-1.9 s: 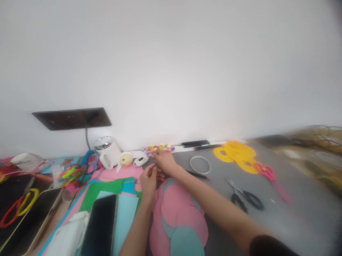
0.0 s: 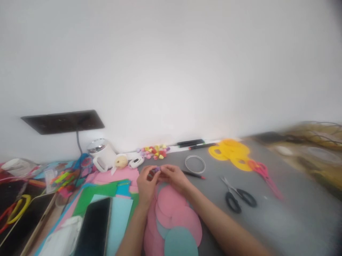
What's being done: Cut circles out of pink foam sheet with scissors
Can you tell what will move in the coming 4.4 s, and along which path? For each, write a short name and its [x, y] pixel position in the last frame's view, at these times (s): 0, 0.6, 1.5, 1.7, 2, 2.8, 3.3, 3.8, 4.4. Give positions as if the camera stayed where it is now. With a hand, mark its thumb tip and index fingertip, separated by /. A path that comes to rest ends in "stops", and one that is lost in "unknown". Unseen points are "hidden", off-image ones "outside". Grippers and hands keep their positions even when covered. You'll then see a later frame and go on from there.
small purple paper star: [157, 171] [157, 169] [158, 170] [158, 170] [169, 160] [166, 149] stops
left hand: [159, 172]/[158, 169] [159, 170]/[158, 168] [159, 171]/[158, 169] [161, 172]/[159, 169] [158, 170]/[155, 164] [153, 168]/[153, 166] [158, 169]/[157, 165] [157, 169]/[156, 166] [155, 168]/[154, 166]
right hand: [161, 168]/[160, 170] [161, 172]/[160, 170] [162, 168]/[160, 172] [160, 170]/[159, 172] [168, 158]/[168, 159] [167, 153]/[165, 152] [167, 161]/[165, 162] [165, 156]/[165, 153] [161, 150]/[161, 151]

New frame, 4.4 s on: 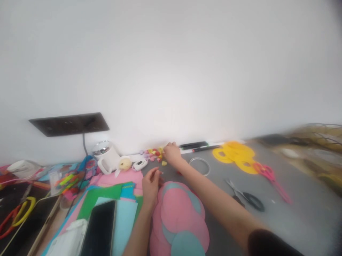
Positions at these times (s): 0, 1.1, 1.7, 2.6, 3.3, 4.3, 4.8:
small red paper star: hidden [161, 163] [162, 169] [164, 170] stops
left hand: [160, 170]/[159, 168] [156, 168]/[158, 165] [163, 171]/[162, 167] [162, 169]/[166, 169] [164, 172]/[162, 169] stops
right hand: [165, 152]/[165, 153] [163, 165]/[162, 167] [165, 176]/[165, 172] [167, 172]/[168, 175] [165, 177]/[165, 177] [166, 173]/[166, 177] [166, 174]/[167, 176]

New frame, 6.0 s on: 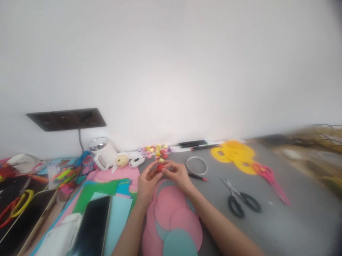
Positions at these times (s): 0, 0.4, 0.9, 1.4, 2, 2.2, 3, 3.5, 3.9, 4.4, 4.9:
left hand: [163, 173]/[158, 162] [152, 166]/[159, 165] [158, 170]/[157, 166] [162, 172]/[159, 164] [158, 169]/[157, 164] [160, 171]/[156, 165] [162, 172]/[158, 163] [156, 167]/[159, 170] [159, 172]/[157, 168] stops

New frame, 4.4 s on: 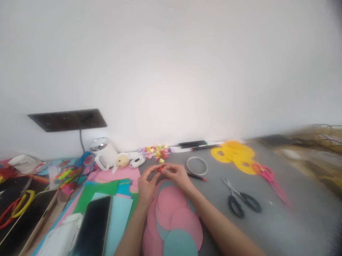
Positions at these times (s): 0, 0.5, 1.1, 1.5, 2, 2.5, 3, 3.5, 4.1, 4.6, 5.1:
small red paper star: [160, 169] [160, 169] [160, 169] [160, 169] [159, 169] [161, 169] [159, 169] [160, 169] [160, 172] [176, 148] [179, 148]
left hand: [161, 172]/[160, 167] [161, 173]/[158, 166] [160, 171]/[161, 167] [160, 171]/[160, 167] [160, 172]/[159, 169] [160, 171]/[160, 167] [159, 170]/[158, 166] [160, 170]/[161, 168] [160, 172]/[160, 171] [155, 167]/[157, 168] [156, 169]/[157, 168]
right hand: [161, 170]/[161, 174] [161, 173]/[162, 174] [162, 170]/[160, 173] [163, 169]/[160, 170] [161, 171]/[160, 175] [161, 173]/[160, 173] [160, 175]/[158, 173] [163, 173]/[158, 170] [163, 176]/[158, 174] [176, 150]/[174, 148] [181, 152]/[176, 148]

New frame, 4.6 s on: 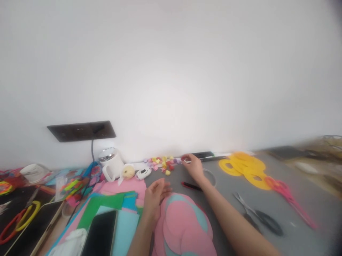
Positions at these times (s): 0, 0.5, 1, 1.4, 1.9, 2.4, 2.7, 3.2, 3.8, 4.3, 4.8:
stack of pink and blue circles: [183, 230] [183, 230] [183, 230] [183, 230] [183, 230] [183, 230] [183, 230] [182, 234] [182, 223] [180, 216] [179, 224]
left hand: [164, 179]/[165, 180] [165, 180]/[165, 179] [177, 190]/[176, 180] [140, 239]/[147, 217] [110, 244]/[102, 230] [111, 244]/[105, 228] outside/[167, 229] outside/[195, 249] outside/[181, 228] outside/[174, 215] outside/[172, 216]
right hand: [184, 161]/[182, 159] [189, 163]/[183, 159] [245, 212]/[238, 204] [251, 229]/[241, 219] [267, 255]/[252, 241] outside/[247, 247] outside/[235, 245] outside/[233, 244] [228, 225]/[218, 216] [182, 224]/[188, 210] [184, 229]/[186, 219]

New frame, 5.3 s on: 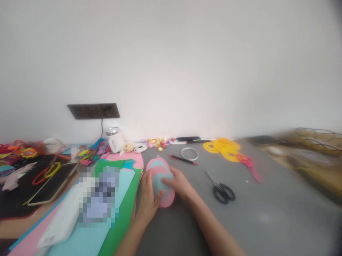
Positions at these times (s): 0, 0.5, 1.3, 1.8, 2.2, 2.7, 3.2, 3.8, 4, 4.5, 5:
stack of pink and blue circles: [161, 182] [159, 183] [176, 156] [162, 165] [151, 178] [167, 160] [168, 158] [171, 161] [169, 162] stops
left hand: [161, 189]/[151, 171] [159, 187]/[150, 172] [149, 174]/[145, 165] [153, 162]/[156, 160] [159, 170]/[158, 167] [160, 160]/[154, 156] [168, 163]/[157, 157] [171, 166]/[166, 161] [172, 166]/[168, 161] [173, 167]/[169, 163] [171, 166]/[168, 165]
right hand: [163, 180]/[160, 172] [161, 182]/[158, 175] [178, 165]/[178, 157] [168, 173]/[163, 166] [163, 183]/[157, 173] [170, 164]/[170, 158] [174, 158]/[174, 153] [186, 153]/[180, 150] [183, 154]/[176, 152] [177, 157]/[175, 152] [179, 157]/[179, 148]

